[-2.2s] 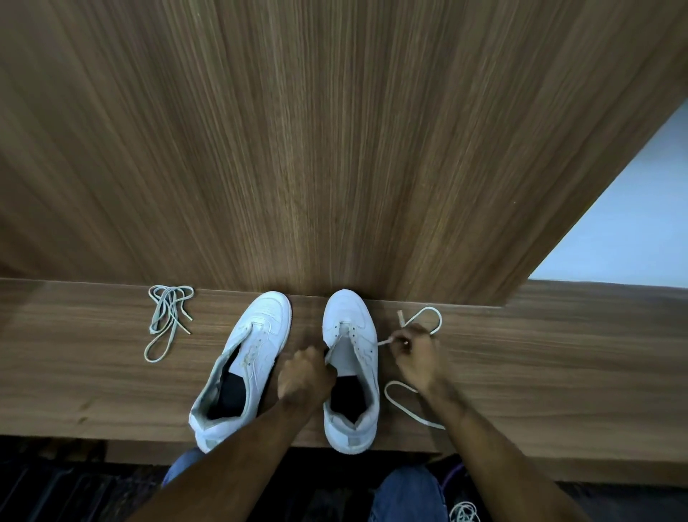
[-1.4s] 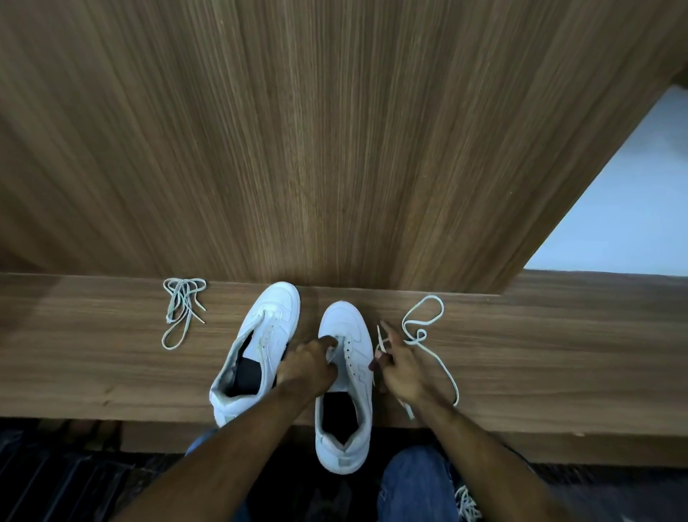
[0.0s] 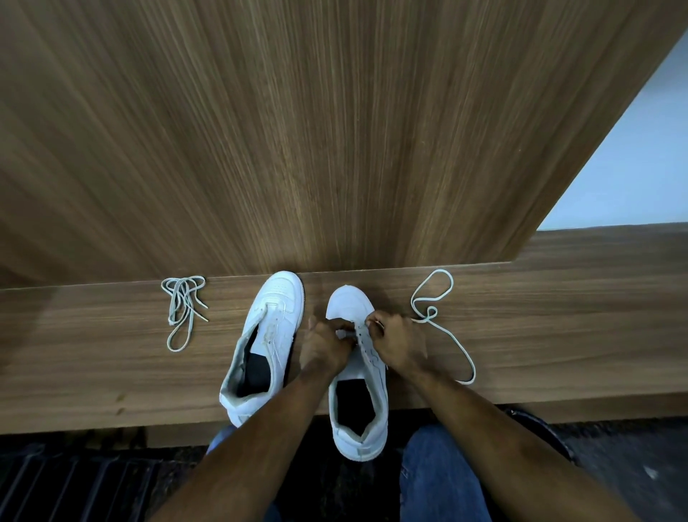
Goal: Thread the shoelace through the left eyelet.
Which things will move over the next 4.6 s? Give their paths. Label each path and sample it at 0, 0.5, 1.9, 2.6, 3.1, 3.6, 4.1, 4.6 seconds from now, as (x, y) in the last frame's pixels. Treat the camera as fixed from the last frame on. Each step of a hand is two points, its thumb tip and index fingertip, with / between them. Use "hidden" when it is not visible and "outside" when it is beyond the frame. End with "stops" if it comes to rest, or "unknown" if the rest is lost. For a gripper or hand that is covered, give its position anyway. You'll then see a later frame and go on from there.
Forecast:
white shoelace: (431, 314) (431, 315) (429, 314) (331, 318) (424, 317) (328, 269) (343, 324) (333, 302)
left hand: (352, 335)/(354, 325) (345, 326)/(346, 330) (332, 327)/(337, 331) (245, 219)/(245, 206) (329, 329)/(326, 326) (301, 192)/(311, 196) (333, 324)/(335, 307) (328, 273)/(322, 285)
right hand: (374, 322)/(368, 322) (357, 328)/(350, 315) (346, 326)/(347, 328) (344, 342)/(354, 326) (341, 348)/(353, 322) (343, 348)/(353, 327) (346, 349)/(353, 320) (347, 346)/(354, 319)

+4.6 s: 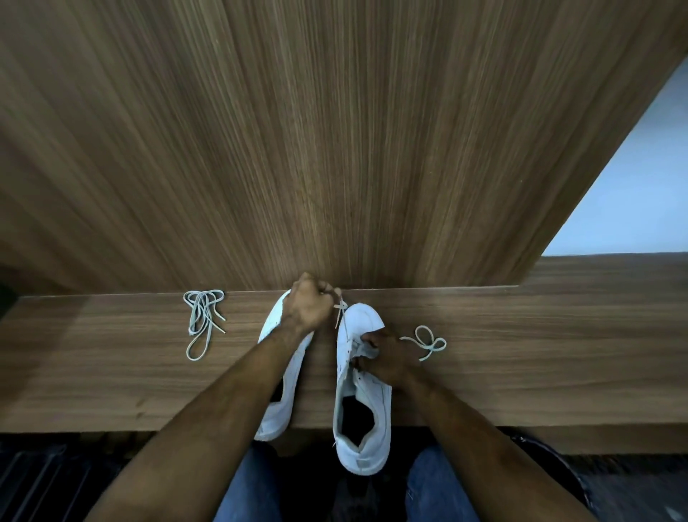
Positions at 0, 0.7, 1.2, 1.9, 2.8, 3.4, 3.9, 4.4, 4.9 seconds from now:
white shoelace: (344, 317) (339, 317) (347, 285) (378, 290) (360, 336) (357, 341) (349, 343) (348, 341) (323, 331)
left hand: (340, 289)/(335, 301) (320, 230)/(321, 244) (342, 142)/(357, 146) (358, 237)/(350, 225) (344, 342)/(352, 343) (345, 362)/(346, 346) (339, 366)/(349, 354) (330, 349)/(337, 353) (261, 277)/(264, 268)
right hand: (356, 360)/(363, 335) (399, 336)/(389, 338) (372, 167)/(359, 165) (380, 193)/(371, 176) (360, 352)/(352, 337) (366, 343)/(357, 347) (352, 351)/(346, 349) (354, 355)/(353, 346) (353, 371)/(361, 360)

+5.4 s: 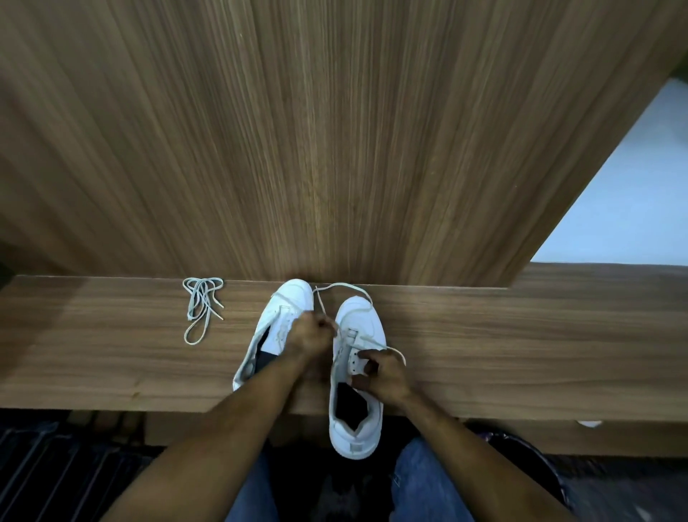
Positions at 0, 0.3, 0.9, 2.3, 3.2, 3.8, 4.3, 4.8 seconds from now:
white shoelace: (344, 328) (328, 299) (343, 308) (397, 289) (332, 316) (347, 316) (344, 313) (344, 312)
left hand: (326, 326)/(338, 332) (273, 217)/(284, 211) (356, 329)/(351, 330) (382, 302)/(383, 316) (325, 273)/(324, 269) (356, 338)/(358, 339) (356, 335)/(355, 336) (360, 333)/(357, 330)
right hand: (343, 381)/(357, 359) (342, 381)/(353, 359) (348, 380)/(360, 370) (409, 259)/(409, 275) (349, 368)/(364, 342) (377, 348)/(368, 345) (377, 350)/(368, 352) (372, 339)/(360, 340)

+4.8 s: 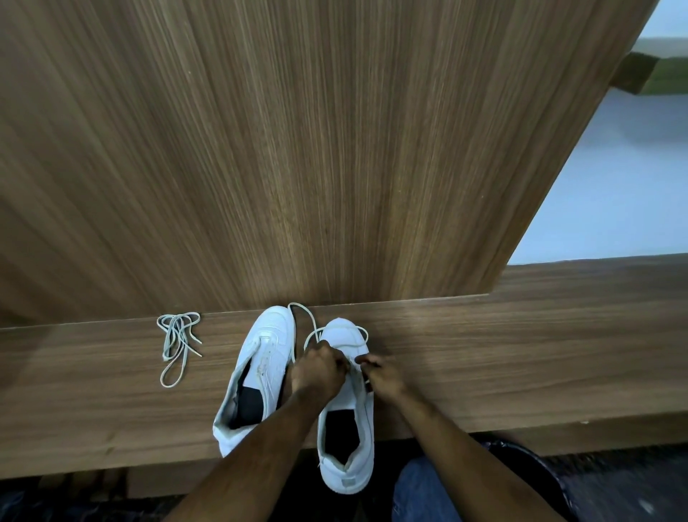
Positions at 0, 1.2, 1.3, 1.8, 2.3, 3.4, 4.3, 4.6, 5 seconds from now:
white shoelace: (326, 337) (329, 355) (332, 355) (346, 357) (349, 356) (348, 361) (346, 362) (343, 359) (350, 357)
left hand: (344, 357)/(341, 355) (326, 368)/(324, 360) (325, 368)/(323, 359) (327, 368)/(320, 365) (327, 371)/(322, 363) (318, 353)/(318, 344) (293, 364)/(298, 375) (334, 362)/(340, 367) (311, 364)/(317, 372)
right hand: (357, 363)/(345, 364) (358, 365)/(354, 370) (364, 344)/(355, 348) (407, 340)/(407, 312) (398, 343)/(384, 345) (387, 369)/(379, 370) (433, 344)/(430, 337) (351, 368)/(348, 361) (421, 351)/(416, 345)

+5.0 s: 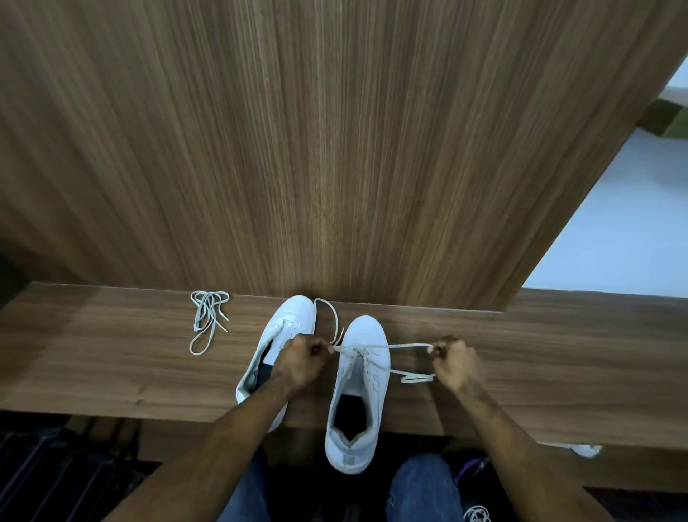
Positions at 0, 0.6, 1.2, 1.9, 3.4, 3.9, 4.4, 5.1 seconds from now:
white shoelace: (365, 348) (356, 351) (349, 355) (332, 342) (335, 338) (338, 348) (332, 345) (335, 343)
left hand: (330, 348)/(334, 356) (355, 373)/(353, 370) (336, 364)/(342, 371) (275, 296)/(285, 291) (294, 274)/(295, 275) (352, 361)/(347, 369) (316, 327)/(320, 340) (342, 354)/(328, 363)
right hand: (432, 352)/(428, 346) (369, 355)/(373, 368) (358, 365)/(348, 364) (355, 382)/(362, 372) (351, 398)/(362, 378) stops

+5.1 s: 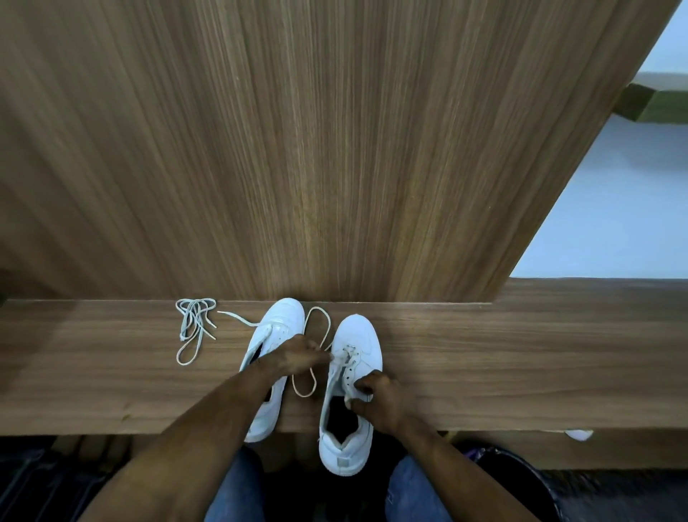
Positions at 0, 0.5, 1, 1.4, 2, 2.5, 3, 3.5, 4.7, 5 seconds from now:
white shoelace: (325, 344) (325, 357) (352, 306) (366, 316) (339, 320) (362, 356) (359, 356) (361, 358) (376, 360) (351, 356)
left hand: (333, 356)/(318, 365) (334, 341)/(333, 345) (359, 261)/(347, 272) (289, 294)/(273, 304) (277, 261)/(266, 269) (350, 356)/(356, 354) (350, 366)/(354, 364) (355, 361)/(352, 359) (337, 378)/(336, 363) (334, 377)/(325, 374)
right hand: (346, 401)/(355, 382) (346, 406)/(351, 391) (350, 280)/(349, 295) (426, 336)/(422, 335) (401, 349)/(400, 349) (340, 395)/(357, 370) (366, 378)/(358, 367) (367, 379)/(362, 377) (438, 343)/(445, 337) (368, 372)/(363, 364)

